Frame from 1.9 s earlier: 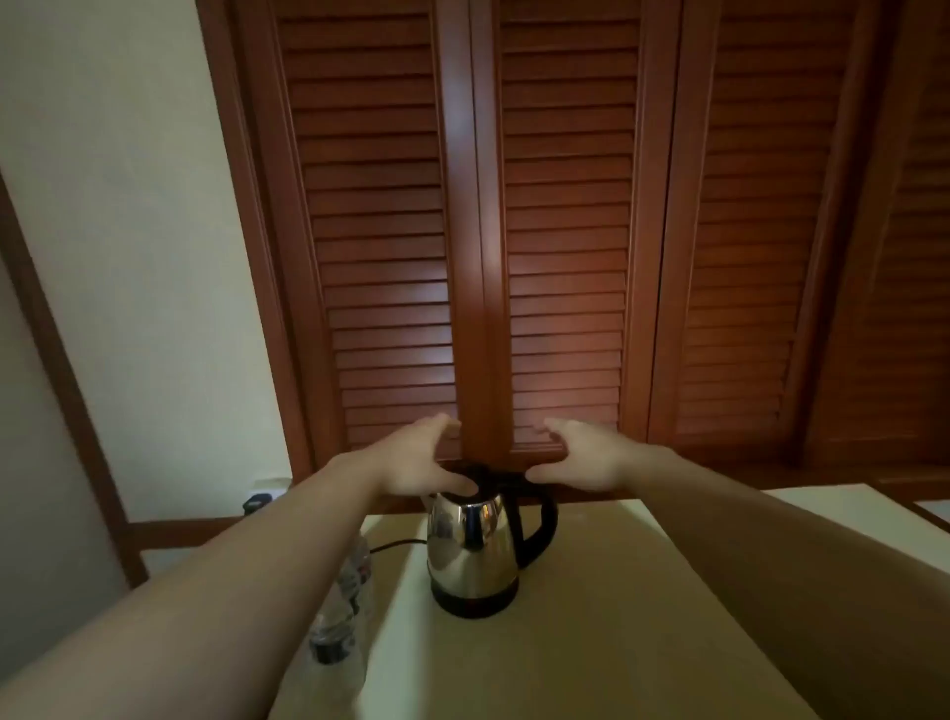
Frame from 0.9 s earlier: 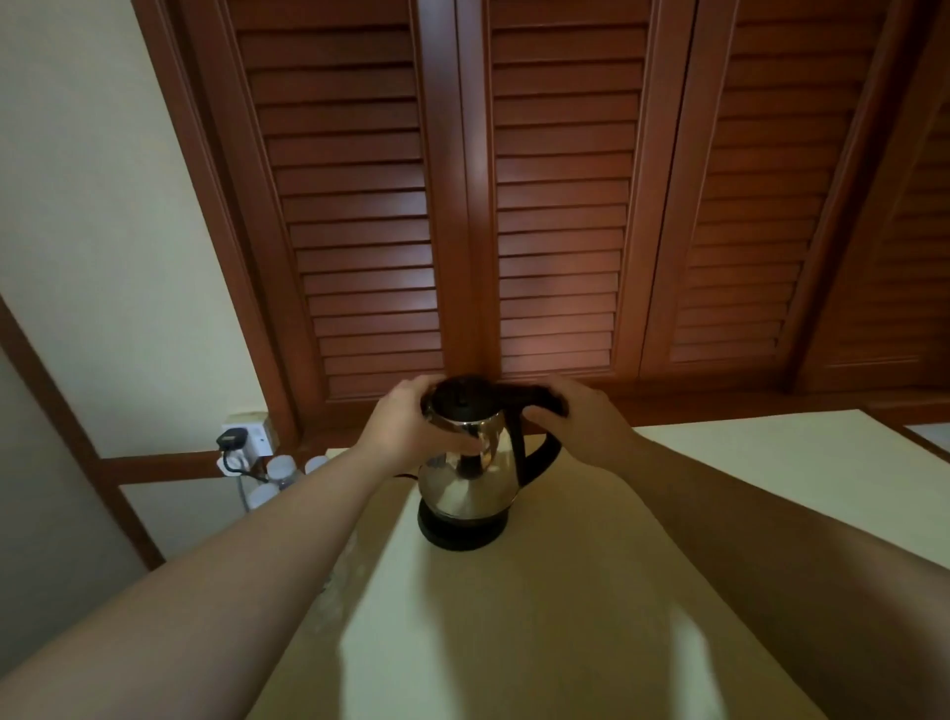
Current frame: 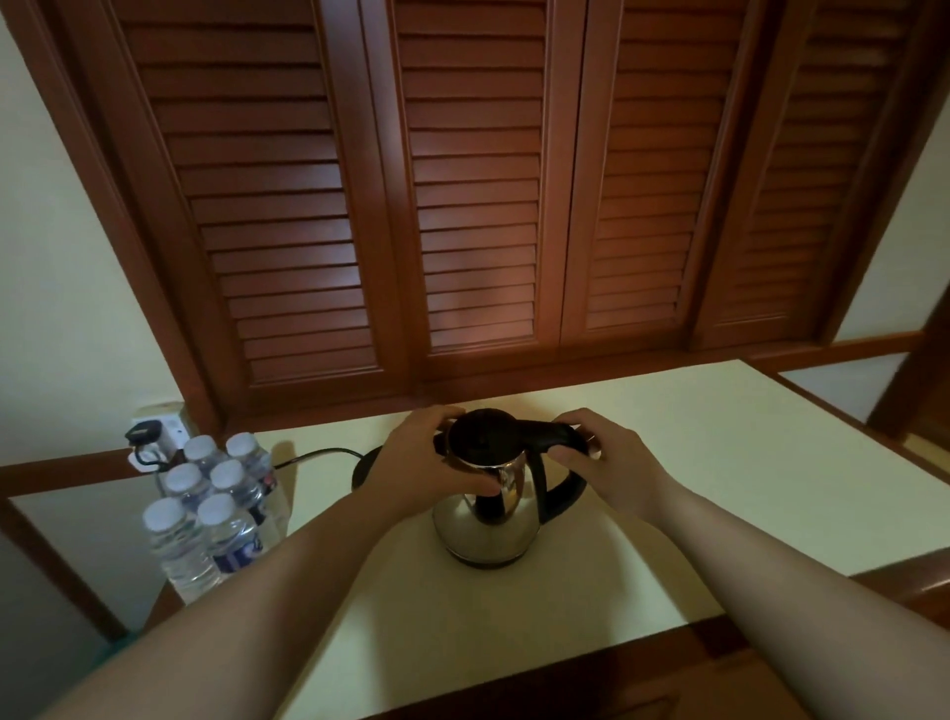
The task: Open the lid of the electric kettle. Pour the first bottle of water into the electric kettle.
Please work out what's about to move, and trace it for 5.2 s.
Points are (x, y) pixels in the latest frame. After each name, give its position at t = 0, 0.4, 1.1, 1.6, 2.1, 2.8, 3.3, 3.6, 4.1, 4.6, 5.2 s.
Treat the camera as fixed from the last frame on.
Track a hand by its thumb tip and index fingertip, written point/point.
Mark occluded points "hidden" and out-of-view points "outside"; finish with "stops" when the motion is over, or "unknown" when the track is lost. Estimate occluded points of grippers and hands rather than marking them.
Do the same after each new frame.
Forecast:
water bottle with blue label: (236, 546) (236, 546) (236, 546) (236, 546) (236, 546) (236, 546) (236, 546) (238, 557) (332, 543) (369, 557) (374, 560)
white bottle cap: (215, 508) (215, 508) (215, 508) (215, 508) (215, 508) (215, 508) (215, 508) (257, 505) (327, 500) (355, 519) (358, 516)
left hand: (495, 483)/(466, 410) (486, 486)/(459, 416) (479, 494)/(455, 418) (475, 498)/(452, 422) (477, 504)/(438, 430) (359, 589)/(351, 553) (314, 677)/(314, 623) (313, 676)/(311, 623) (357, 599)/(300, 536) (381, 580)/(367, 549) (385, 584)/(369, 543)
right hand: (551, 447)/(551, 430) (533, 477)/(527, 410) (516, 489)/(485, 405) (541, 496)/(567, 399) (539, 499)/(580, 400) (372, 579)/(382, 514) (200, 538)/(215, 484) (209, 529)/(208, 503) (293, 523)/(327, 502) (339, 545)/(350, 525) (329, 544)/(359, 517)

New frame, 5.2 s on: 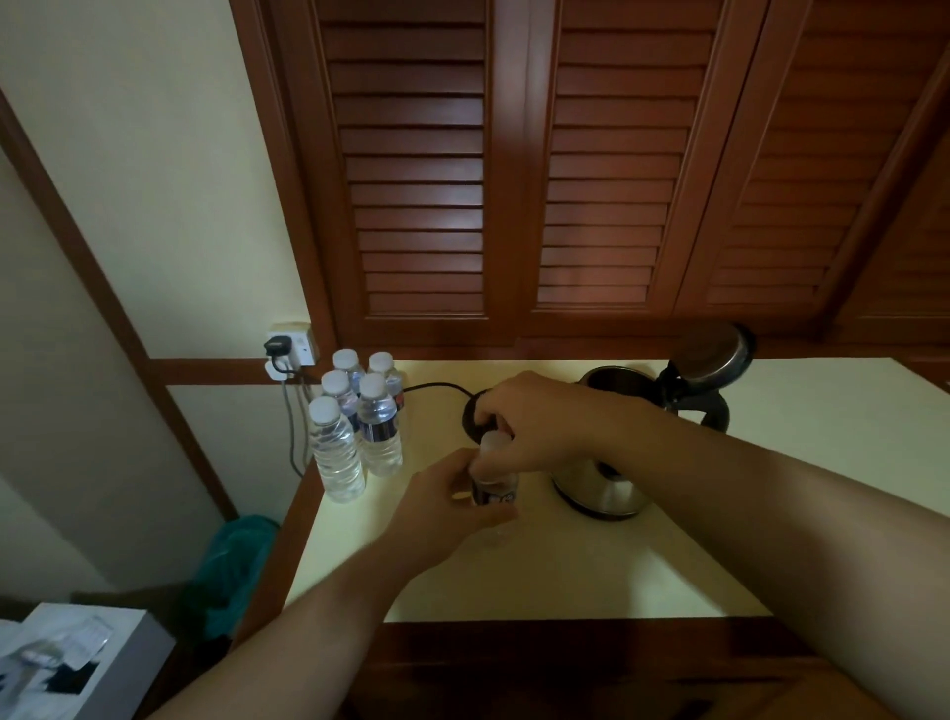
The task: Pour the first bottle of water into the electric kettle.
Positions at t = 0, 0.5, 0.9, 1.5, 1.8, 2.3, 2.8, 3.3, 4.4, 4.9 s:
water bottle with blue label: (494, 487) (492, 484) (490, 484) (534, 366) (548, 357) (551, 352) (552, 344) (559, 338) (567, 349) (499, 408)
white bottle cap: (496, 441) (565, 510) hidden hidden hidden hidden (566, 555) (566, 555) (566, 555) hidden
left hand: (512, 508)/(499, 470) (509, 511)/(499, 472) (514, 511)/(503, 476) (539, 397)/(547, 343) (542, 381)/(563, 328) (536, 360)/(570, 312) (539, 351)/(573, 305) (561, 339)/(590, 302) (574, 381)/(589, 313) (522, 432)/(505, 393)
right hand: (475, 460)/(498, 442) (549, 527)/(560, 508) (587, 557)/(599, 534) (635, 518)/(667, 465) (637, 518)/(668, 465) (639, 518)/(669, 468) (641, 518)/(669, 471) (641, 517)/(669, 472) (642, 519)/(670, 471) (588, 540)/(603, 529)

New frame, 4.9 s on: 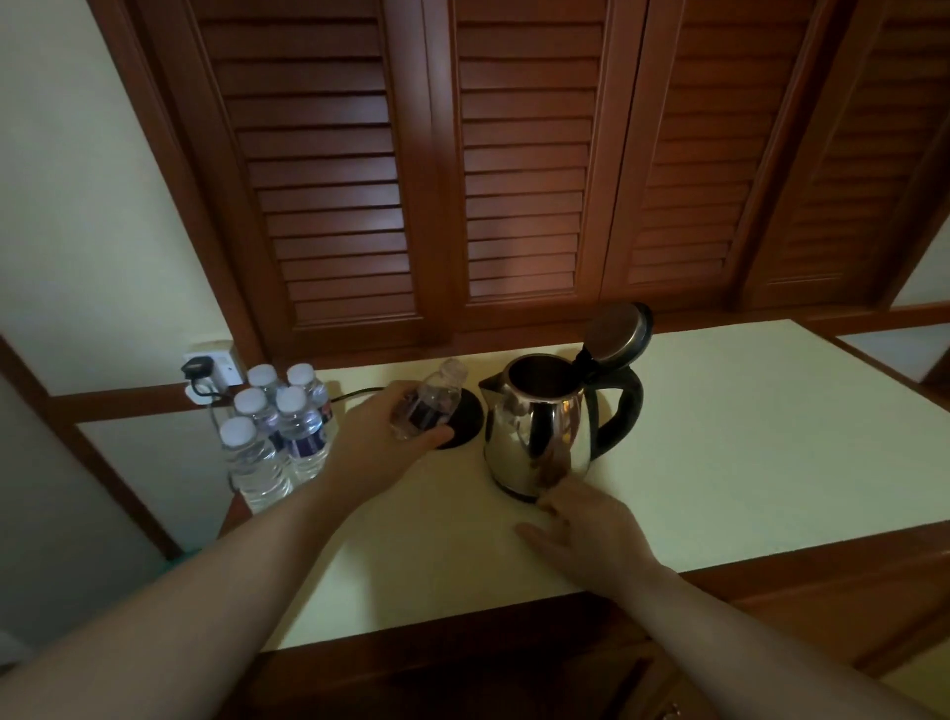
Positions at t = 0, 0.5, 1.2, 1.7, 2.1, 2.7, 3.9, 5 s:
water bottle with blue label: (427, 407) (404, 465) (393, 486) (404, 479) (409, 476) (438, 477) (767, 389) (737, 381)
white bottle cap: hidden hidden (445, 465) (453, 458) (458, 458) (485, 457) (790, 352) (755, 347)
left hand: (448, 429)/(429, 391) (424, 493)/(408, 443) (405, 517)/(408, 452) (419, 510)/(415, 449) (423, 507)/(420, 442) (457, 509)/(448, 450) (705, 507)/(684, 452) (662, 534)/(654, 488)
right hand: (522, 526)/(537, 512) (454, 480)/(457, 460) (445, 472)/(434, 447) (445, 460)/(450, 456) (447, 452)/(471, 474) (478, 442)/(492, 464) (750, 385)/(767, 383) (682, 500)/(701, 482)

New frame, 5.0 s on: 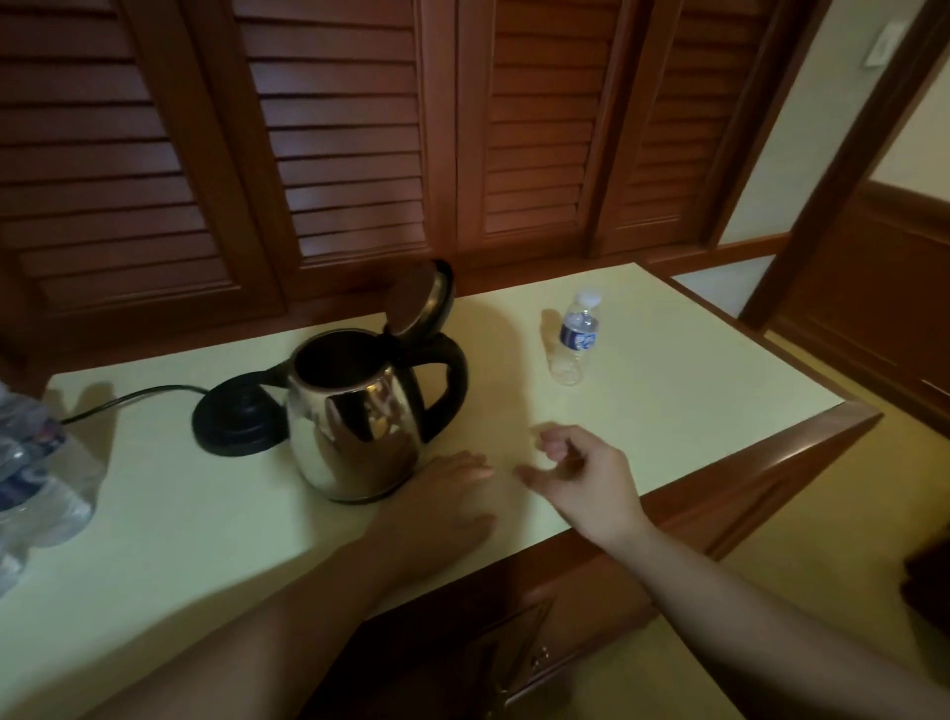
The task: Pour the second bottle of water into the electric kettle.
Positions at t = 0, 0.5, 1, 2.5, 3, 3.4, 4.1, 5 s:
clear water bottle without label: outside outside outside (165, 517) (158, 513) (158, 519) (178, 422) (244, 344)
white bottle cap: outside outside outside (130, 466) (114, 458) hidden hidden (279, 563)
left hand: (496, 516)/(493, 462) (244, 601)/(241, 549) outside (192, 562)/(174, 507) (185, 563)/(165, 512) (187, 563)/(165, 510) (207, 459)/(168, 393) (223, 364)/(243, 293)
right hand: (517, 473)/(537, 450) (267, 571)/(269, 524) (138, 589)/(150, 512) (79, 499)/(73, 492) (60, 485)/(41, 487) (252, 562)/(264, 541) (401, 495)/(449, 438) (398, 484)/(431, 426)

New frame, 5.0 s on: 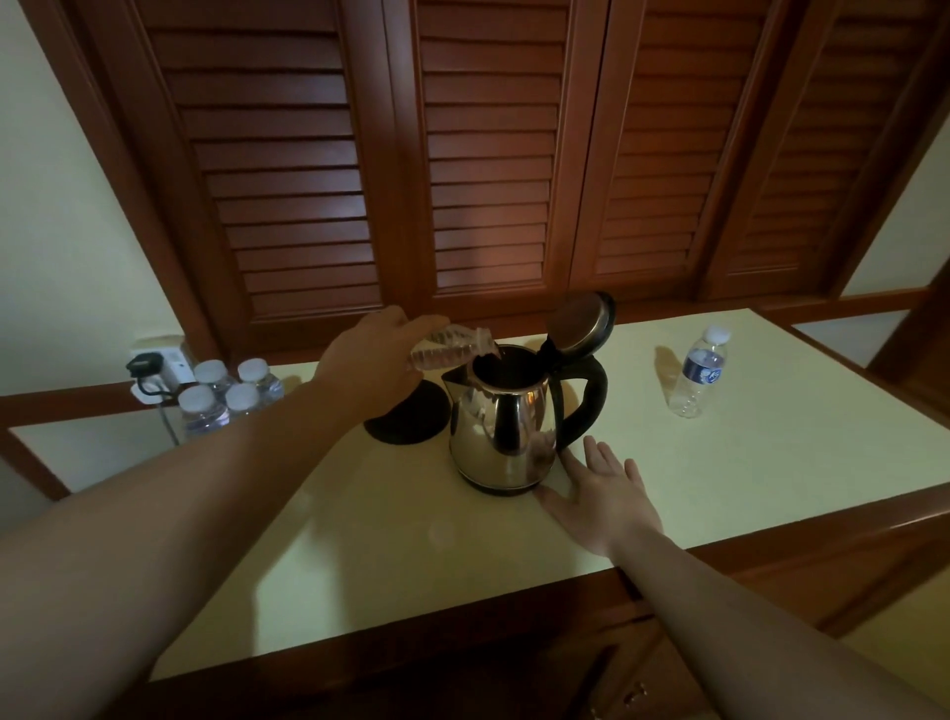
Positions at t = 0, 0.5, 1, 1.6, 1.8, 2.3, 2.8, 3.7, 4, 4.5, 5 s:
clear water bottle without label: (435, 350) (432, 342) (434, 348) (436, 350) (435, 350) (436, 344) (442, 334) (447, 336) (448, 335) (448, 330) (462, 322)
left hand: (419, 364)/(441, 311) (418, 357)/(444, 296) (421, 367)/(448, 305) (426, 373)/(455, 309) (426, 373)/(455, 311) (427, 366)/(457, 306) (429, 350)/(467, 295) (431, 356)/(475, 307) (432, 358)/(474, 307) (430, 350)/(475, 300) (442, 319)/(495, 300)

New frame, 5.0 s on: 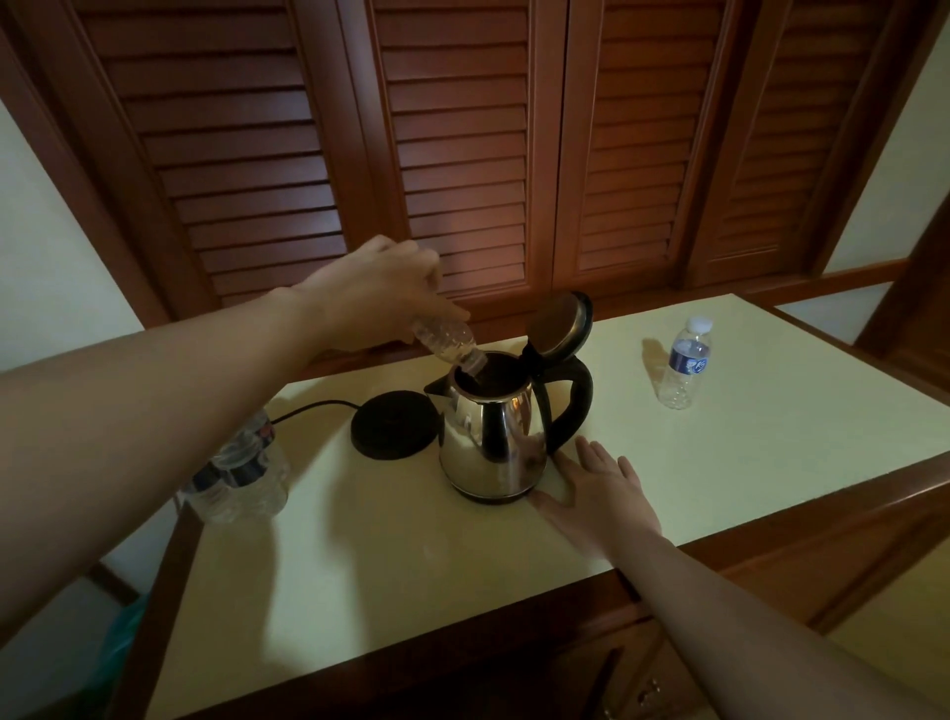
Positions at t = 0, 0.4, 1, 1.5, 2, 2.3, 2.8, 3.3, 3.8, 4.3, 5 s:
clear water bottle without label: (439, 333) (417, 332) (349, 468) (332, 505) (344, 505) (354, 501) (366, 496) (455, 478) (669, 437) (719, 400) (708, 387)
white bottle cap: (435, 549) (435, 549) (448, 544) (406, 467) (404, 478) (415, 477) (422, 472) (498, 442) (697, 393) (736, 360) (727, 346)
left hand: (419, 331)/(471, 307) (412, 355)/(429, 297) (379, 506)/(351, 458) (354, 539)/(344, 476) (356, 540)/(362, 475) (370, 529)/(374, 458) (383, 529)/(388, 457) (482, 516)/(474, 450) (559, 568)/(560, 508) (561, 566)/(563, 509) (543, 555)/(540, 527)
right hand: (533, 487)/(555, 441) (533, 486)/(555, 439) (430, 563)/(432, 511) (402, 473)/(399, 447) (411, 486)/(398, 456) (413, 460)/(428, 486) (421, 465)/(444, 490) (465, 492)/(463, 478) (660, 433)/(688, 431) (699, 417)/(729, 403) (618, 495)/(630, 486)

